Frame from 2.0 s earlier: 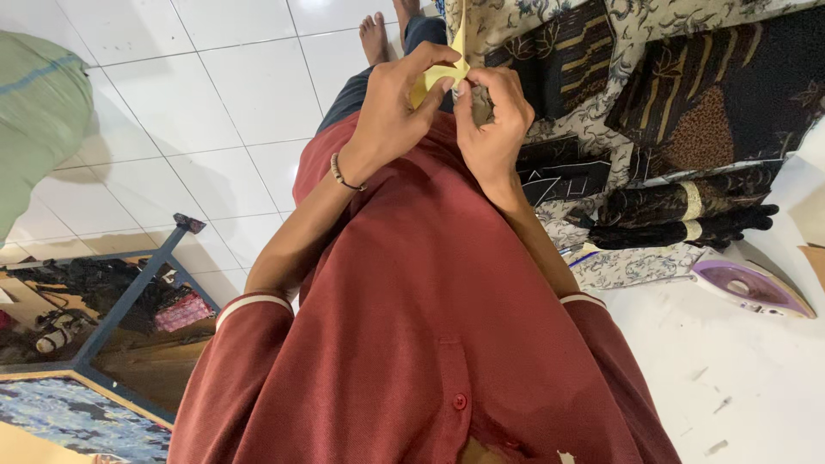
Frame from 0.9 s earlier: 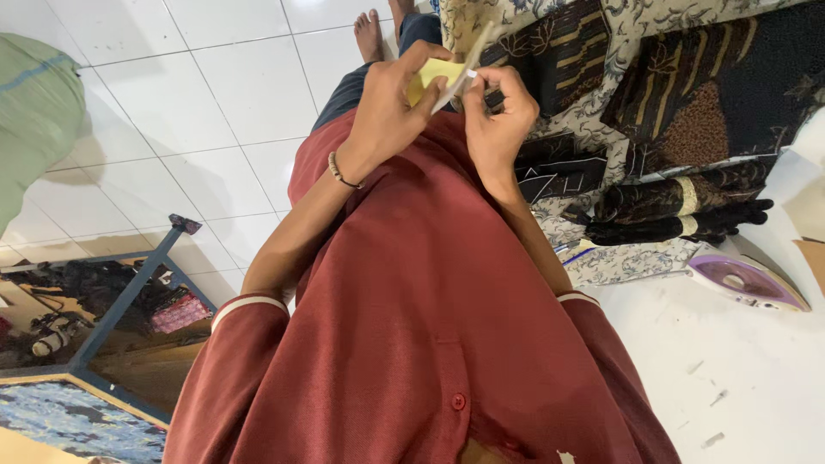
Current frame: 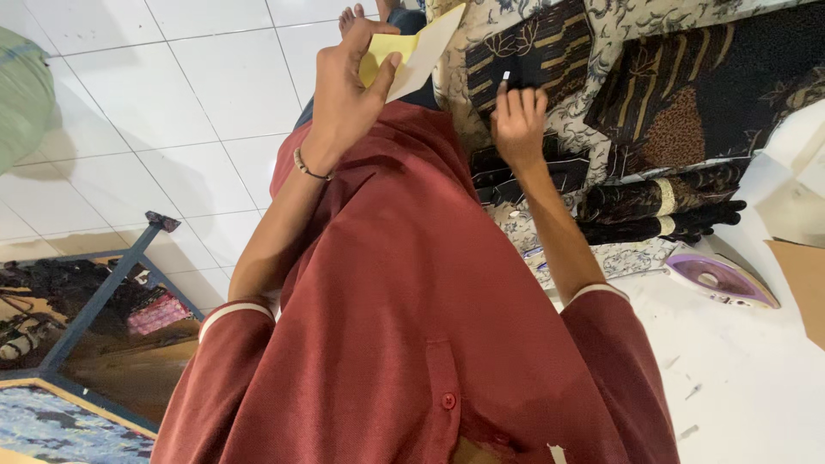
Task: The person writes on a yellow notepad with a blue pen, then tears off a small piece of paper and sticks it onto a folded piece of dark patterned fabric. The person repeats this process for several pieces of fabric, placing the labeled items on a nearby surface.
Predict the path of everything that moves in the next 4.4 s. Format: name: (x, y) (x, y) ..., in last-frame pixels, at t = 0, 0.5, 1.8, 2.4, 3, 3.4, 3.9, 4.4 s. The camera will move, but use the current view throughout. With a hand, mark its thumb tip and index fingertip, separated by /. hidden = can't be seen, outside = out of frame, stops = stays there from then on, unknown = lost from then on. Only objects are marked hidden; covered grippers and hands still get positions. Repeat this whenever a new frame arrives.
yellow sheet of white sticker labels: (410, 57) (412, 53) (392, 36) (403, 44) (417, 50) (413, 64) (421, 57) (399, 34)
small white sticker label: hidden hidden hidden hidden hidden hidden (477, 76) (507, 73)
left hand: (397, 55)/(392, 32) (396, 54)/(392, 32) (380, 44)/(372, 31) (393, 53)/(384, 36) (413, 62)/(399, 54) (414, 63)/(402, 58) (396, 49)/(387, 42) (382, 39)/(371, 35)
right hand: (501, 99)/(505, 82) (474, 96)/(488, 85) (513, 95)/(514, 94) (547, 68)/(569, 61) (420, 70)/(430, 59) (424, 73)/(434, 63) (477, 85)/(479, 83) (498, 89)/(502, 87)

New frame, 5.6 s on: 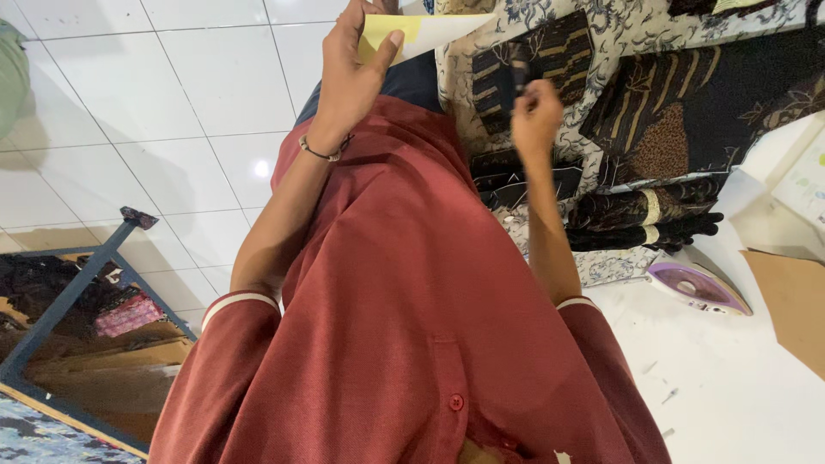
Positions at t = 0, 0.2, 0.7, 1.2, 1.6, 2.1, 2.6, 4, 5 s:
yellow sheet of white sticker labels: (412, 34) (416, 34) (430, 46) (430, 57) (433, 62) (438, 61) (406, 41) (406, 34) (426, 52)
small white sticker label: hidden hidden hidden hidden hidden (460, 67) (514, 80) hidden hidden
left hand: (398, 34)/(383, 25) (397, 34)/(385, 26) (413, 43)/(398, 29) (432, 55)/(419, 48) (434, 63)/(423, 54) (425, 55)/(412, 47) (400, 36)/(385, 31) (389, 30)/(375, 27) (419, 51)/(405, 41)
right hand: (528, 97)/(528, 97) (591, 68)/(582, 73) (447, 80)/(455, 73) (442, 74)/(453, 61) (443, 74)/(452, 64) (464, 77)/(466, 72) (505, 93)/(512, 91) (559, 82)/(557, 80) (429, 73)/(440, 64)

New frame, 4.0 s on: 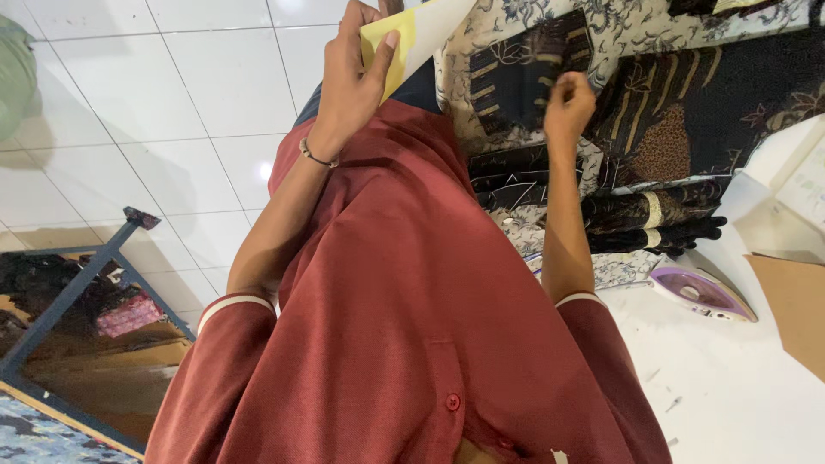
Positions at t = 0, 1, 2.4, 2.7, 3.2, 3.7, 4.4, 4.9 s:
yellow sheet of white sticker labels: (410, 37) (430, 55) (399, 31) (388, 34) (383, 37) (387, 41) (417, 83) (426, 61)
dark gold-striped fabric pieces: (528, 72) (528, 64) (528, 64) (528, 64) (521, 71) (519, 80) (481, 69) (481, 69)
left hand: (393, 33)/(379, 30) (423, 54)/(409, 45) (378, 23)/(367, 26) (371, 19)/(366, 15) (368, 21)/(357, 22) (370, 27)/(361, 18) (401, 53)/(387, 21) (412, 73)/outside
right hand: (560, 86)/(558, 84) (432, 76)/(443, 67) (493, 93)/(500, 85) (472, 104)/(483, 90) (483, 101)/(486, 96) (549, 85)/(544, 82) (444, 59)/(448, 4) (449, 59)/(463, 40)

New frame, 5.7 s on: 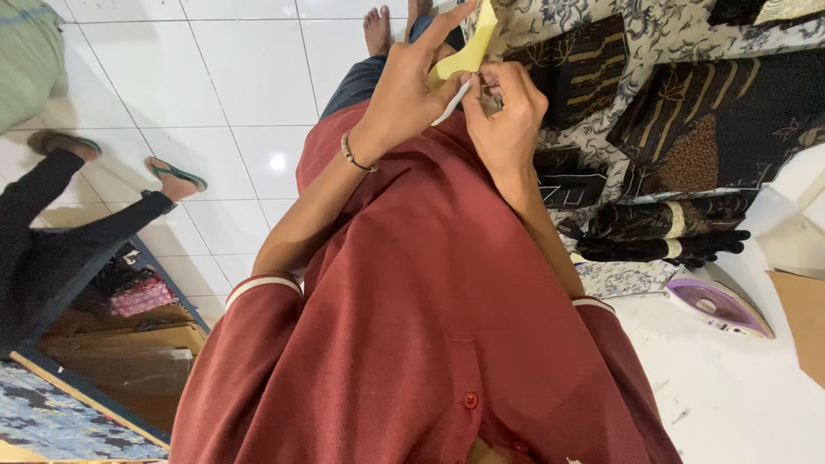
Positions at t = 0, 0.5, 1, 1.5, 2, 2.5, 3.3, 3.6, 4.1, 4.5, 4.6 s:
yellow sheet of white sticker labels: (469, 54) (471, 52) (473, 54) (446, 39) (453, 37) (454, 39) (450, 62) (474, 69) (476, 58) stops
small white sticker label: hidden hidden (482, 75) (517, 80) (541, 84) (541, 84) hidden hidden hidden hidden hidden
left hand: (465, 77)/outside (472, 75)/(477, 25) (472, 75)/(474, 33) (443, 52)/(441, 16) (446, 53)/(443, 17) (444, 53)/(443, 24) (445, 60)/(427, 13) (466, 79)/(456, 39) (469, 80)/(464, 62) stops
right hand: (471, 77)/(483, 72) (473, 74)/(484, 75) (483, 75)/(486, 76) (538, 97)/(539, 99) (520, 102)/(529, 95) (510, 101)/(520, 92) (611, 82)/(606, 82) (503, 96)/(508, 90) (474, 91)/(483, 87) stops

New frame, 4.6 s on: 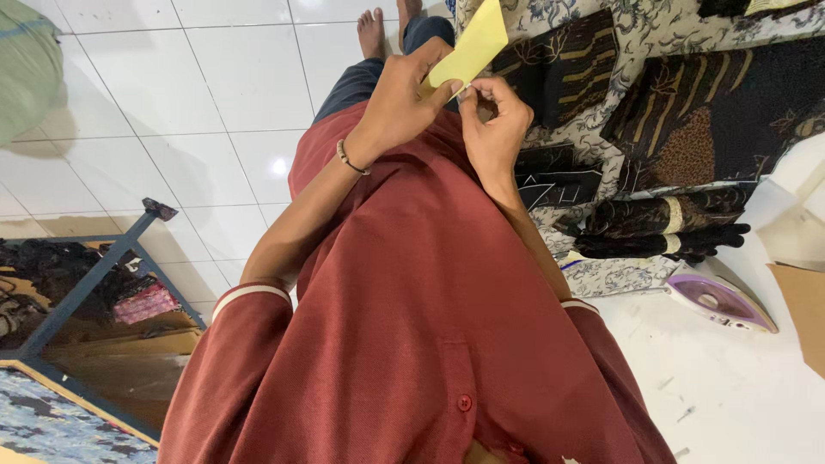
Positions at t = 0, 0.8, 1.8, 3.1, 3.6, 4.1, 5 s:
yellow sheet of white sticker labels: (469, 53) (430, 34) (431, 33) (456, 43) (461, 45) (425, 30) (433, 32)
small white sticker label: (468, 88) hidden (538, 73) hidden hidden hidden hidden
left hand: (458, 81)/(454, 63) (431, 40)/(424, 3) (428, 41)/outside (456, 65)/(441, 55) (451, 55)/(435, 46) (429, 33)/(416, 9) (431, 37)/(418, 20)
right hand: (469, 88)/(472, 88) (534, 83)/(539, 87) (515, 96)/(519, 91) (459, 73)/(463, 72) (490, 78)/(490, 79) (534, 85)/(536, 91) (509, 89)/(513, 82)

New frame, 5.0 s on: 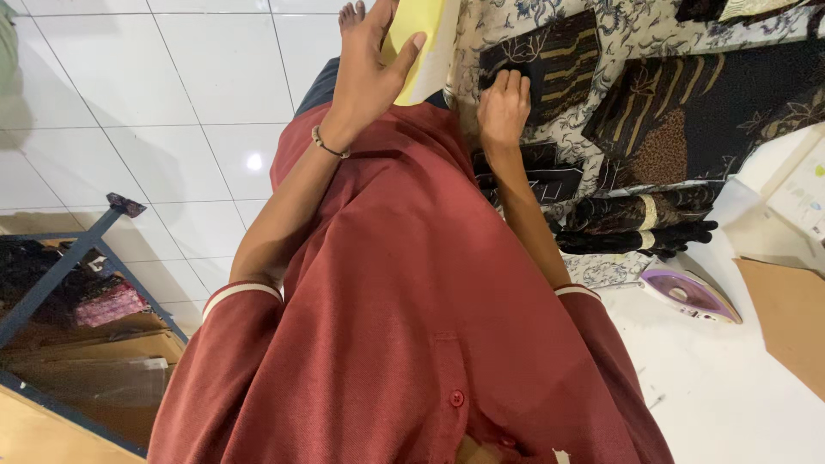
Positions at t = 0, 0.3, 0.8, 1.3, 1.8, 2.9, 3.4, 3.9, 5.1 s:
yellow sheet of white sticker labels: (424, 31) (423, 30) (433, 47) (437, 39) (441, 42) (422, 37) (418, 38) (422, 39) (573, 126)
dark gold-striped fabric pieces: (541, 67) (538, 68) (542, 65) (542, 65) (542, 65) (542, 65) (538, 71) (532, 74) (630, 88)
small white sticker label: hidden hidden hidden hidden (466, 75) (508, 79) hidden hidden hidden
left hand: (422, 36)/(409, 17) (422, 34)/(408, 14) (429, 43)/(421, 14) (438, 55)/(429, 40) (435, 51)/(428, 28) (415, 32)/(410, 5) (414, 28)/(407, 9) (411, 35)/(406, 9) (522, 89)/(525, 77)
right hand: (494, 89)/(499, 82) (530, 85)/(532, 83) (487, 79)/(488, 76) (443, 72)/(449, 70) (472, 80)/(470, 83) (484, 98)/(497, 88) (498, 96)/(502, 93) (575, 70)/(562, 81) (581, 167)/(579, 153)

